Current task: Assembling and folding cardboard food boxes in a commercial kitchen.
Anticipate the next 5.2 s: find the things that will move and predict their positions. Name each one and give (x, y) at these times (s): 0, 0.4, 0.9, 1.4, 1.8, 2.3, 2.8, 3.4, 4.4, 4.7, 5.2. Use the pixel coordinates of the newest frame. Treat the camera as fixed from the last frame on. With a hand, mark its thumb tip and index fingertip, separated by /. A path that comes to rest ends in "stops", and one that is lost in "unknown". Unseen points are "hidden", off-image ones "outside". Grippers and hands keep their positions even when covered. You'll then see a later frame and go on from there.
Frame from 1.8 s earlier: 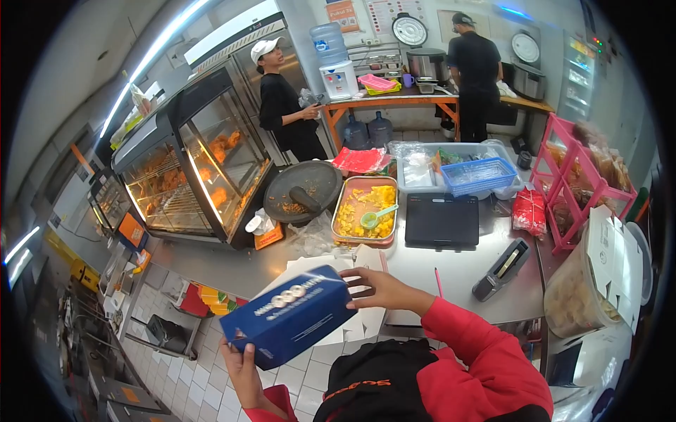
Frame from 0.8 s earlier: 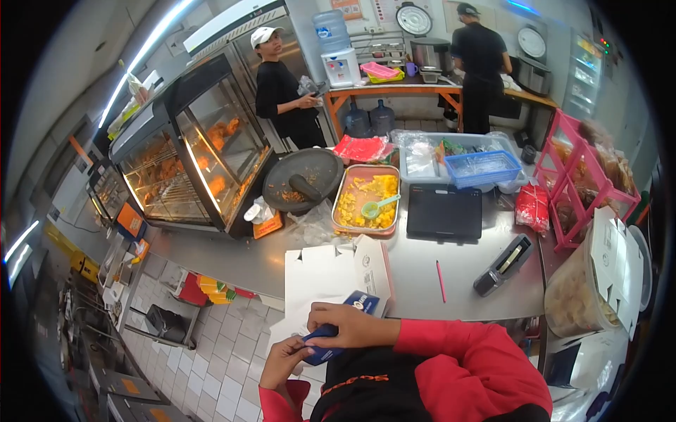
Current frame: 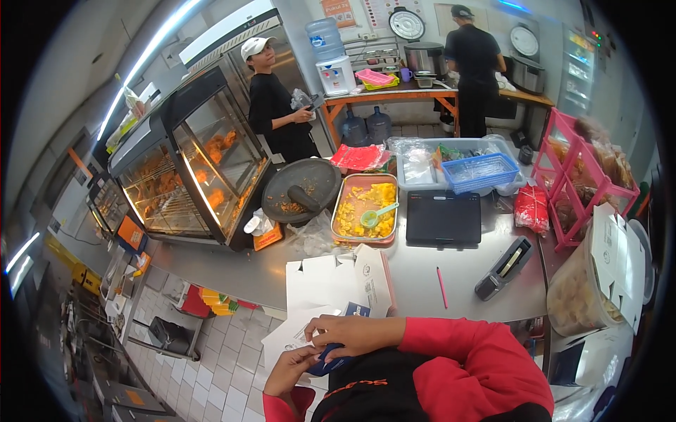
blue and white cardboard food box: (319, 338) (314, 333) (298, 308) (303, 274) (288, 308) (323, 349) (374, 364) outside hidden hidden (609, 372)
left hand: (316, 358)/(323, 354) (293, 369)/(290, 355) (323, 329)/(315, 310) (306, 318)/(285, 299) (251, 311)/(255, 302) (281, 336)/(279, 327) (336, 340)/(306, 327) (353, 416)/(319, 402) (538, 392)/(553, 378) (550, 371)/(563, 367) (540, 388)/(546, 386)
right hand: (327, 362)/(322, 349) (323, 327)/(344, 328) (336, 327)/(359, 311) (320, 321)/(350, 318) (307, 347)/(298, 328) (340, 325)/(325, 315) (373, 340)/(351, 327) (441, 383)/(423, 377) unknown

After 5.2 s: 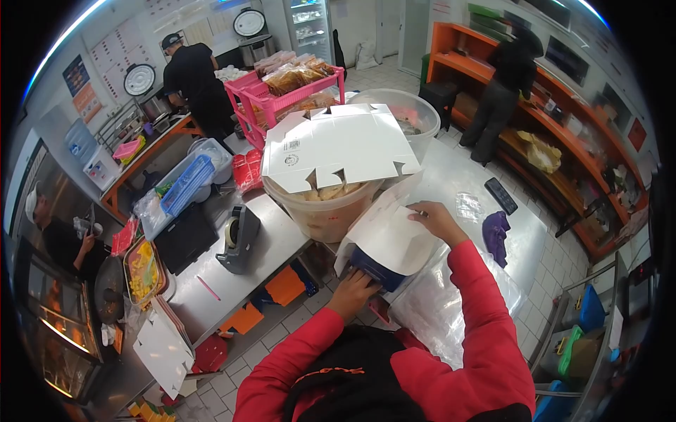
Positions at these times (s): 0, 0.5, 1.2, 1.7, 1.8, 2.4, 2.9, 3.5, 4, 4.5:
blue and white cardboard food box: (391, 241) (383, 235) (384, 238) (384, 240) (383, 239) (393, 243) (375, 247) stops
left hand: (369, 293)/(375, 287) (384, 295)/(374, 286) (364, 289)/(362, 275) (364, 289)/(362, 271) (364, 290)/(364, 272) (372, 284)/(373, 265) (351, 308)/(352, 281) (247, 415)/(231, 415) (197, 395)/(178, 388) (179, 391)/(171, 388)
right hand: (413, 216)/(409, 206) (383, 250)/(392, 242) (371, 274)/(380, 272) (369, 284)/(373, 274) (377, 268)/(382, 257) (420, 216)/(417, 214) (321, 292)/(321, 287) (213, 380)/(208, 379) (203, 375)/(193, 370) (167, 356)/(171, 354)

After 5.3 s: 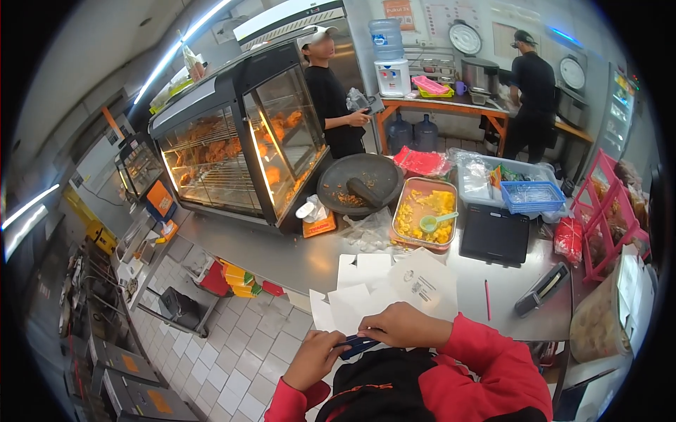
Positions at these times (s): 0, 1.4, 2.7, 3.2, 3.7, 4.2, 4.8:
blue and white cardboard food box: (375, 308) (330, 320) (360, 344) (355, 349) (344, 354) (360, 336) (350, 323)
left hand: (344, 352)/(343, 340) (301, 337)/(266, 318) (336, 362)/(343, 361) (343, 366)/(353, 362) (327, 390)/(326, 370) (347, 371)/(338, 362) (341, 364)/(342, 353)
right hand: (365, 336)/(362, 330) (356, 345)/(346, 311) (348, 360)/(349, 349) (354, 374)/(349, 363) (359, 345)/(377, 341) (359, 368)/(375, 355) (351, 359)/(369, 349)

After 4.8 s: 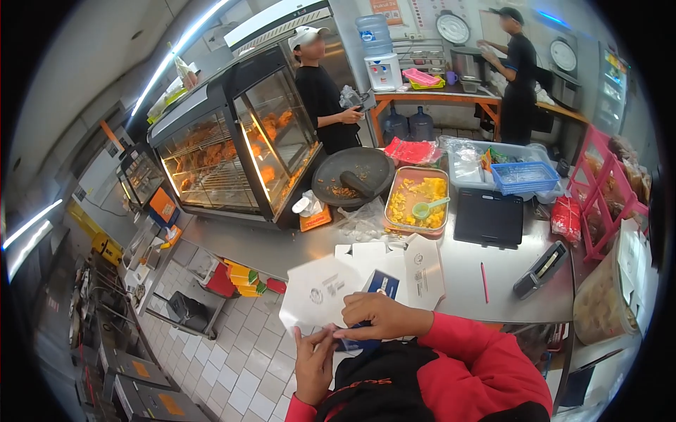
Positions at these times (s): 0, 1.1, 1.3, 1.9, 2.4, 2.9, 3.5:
blue and white cardboard food box: (340, 306) (335, 332) (339, 343) (323, 335) (322, 295) (370, 261) (376, 246)
left hand: (337, 349)/(336, 337) (300, 332)/(304, 331) (301, 328)/(303, 323) (285, 328)/(273, 318) (285, 333)/(270, 315) (202, 389)/(161, 331) outside/(125, 407)
right hand: (343, 342)/(360, 332) (340, 331)/(322, 323) (347, 327)/(332, 320) (346, 320)/(329, 311) (366, 281)/(378, 257) (394, 272)/(394, 276) (396, 262)/(397, 261)

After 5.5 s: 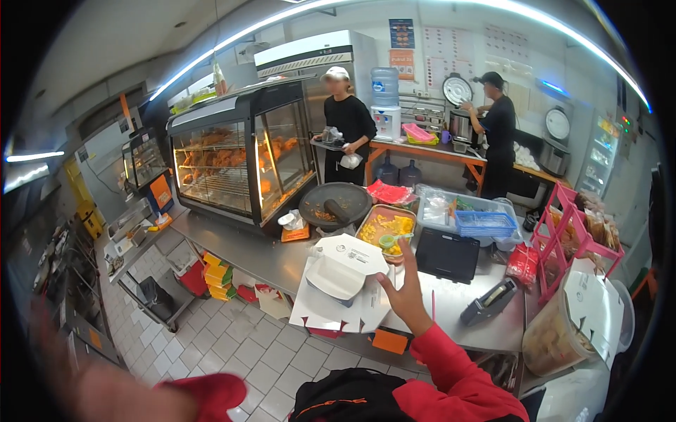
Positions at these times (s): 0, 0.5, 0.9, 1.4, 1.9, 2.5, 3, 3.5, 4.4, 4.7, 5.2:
right hand: (376, 277)/(404, 241) outside/(363, 385) outside outside/(343, 413) (493, 383)/(505, 367) outside (295, 407)/(282, 389) (283, 340)/(274, 326) (264, 310)/(254, 314) (273, 264)/(263, 255) (288, 294)/(264, 308)

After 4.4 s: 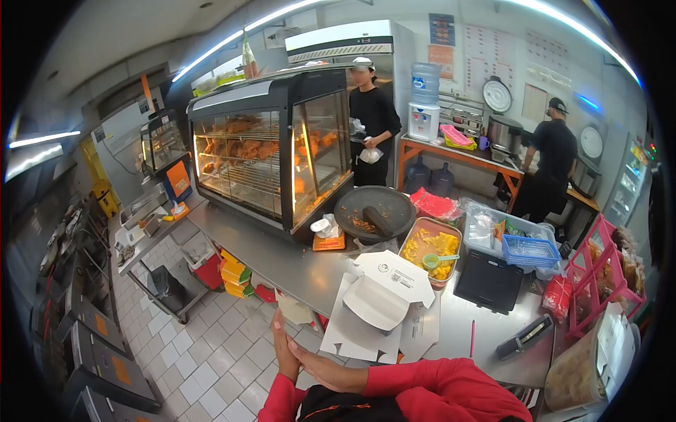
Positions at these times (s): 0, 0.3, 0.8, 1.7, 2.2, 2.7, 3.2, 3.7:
blue and white cardboard food box: (383, 293) (383, 293) (383, 293) (378, 287) (310, 345) (386, 350) outside hidden
left hand: (287, 325)/(289, 305) (336, 329)/(316, 302) (311, 328)/(304, 307) (268, 387)/(272, 388) (269, 348)/(280, 342) (334, 358)/(328, 338) outside outside
right hand: (298, 340)/(283, 339) (313, 292)/(299, 276) (326, 324)/(296, 334) (371, 325)/(367, 319) (340, 392)/(332, 384) (425, 378)/(436, 358) unknown

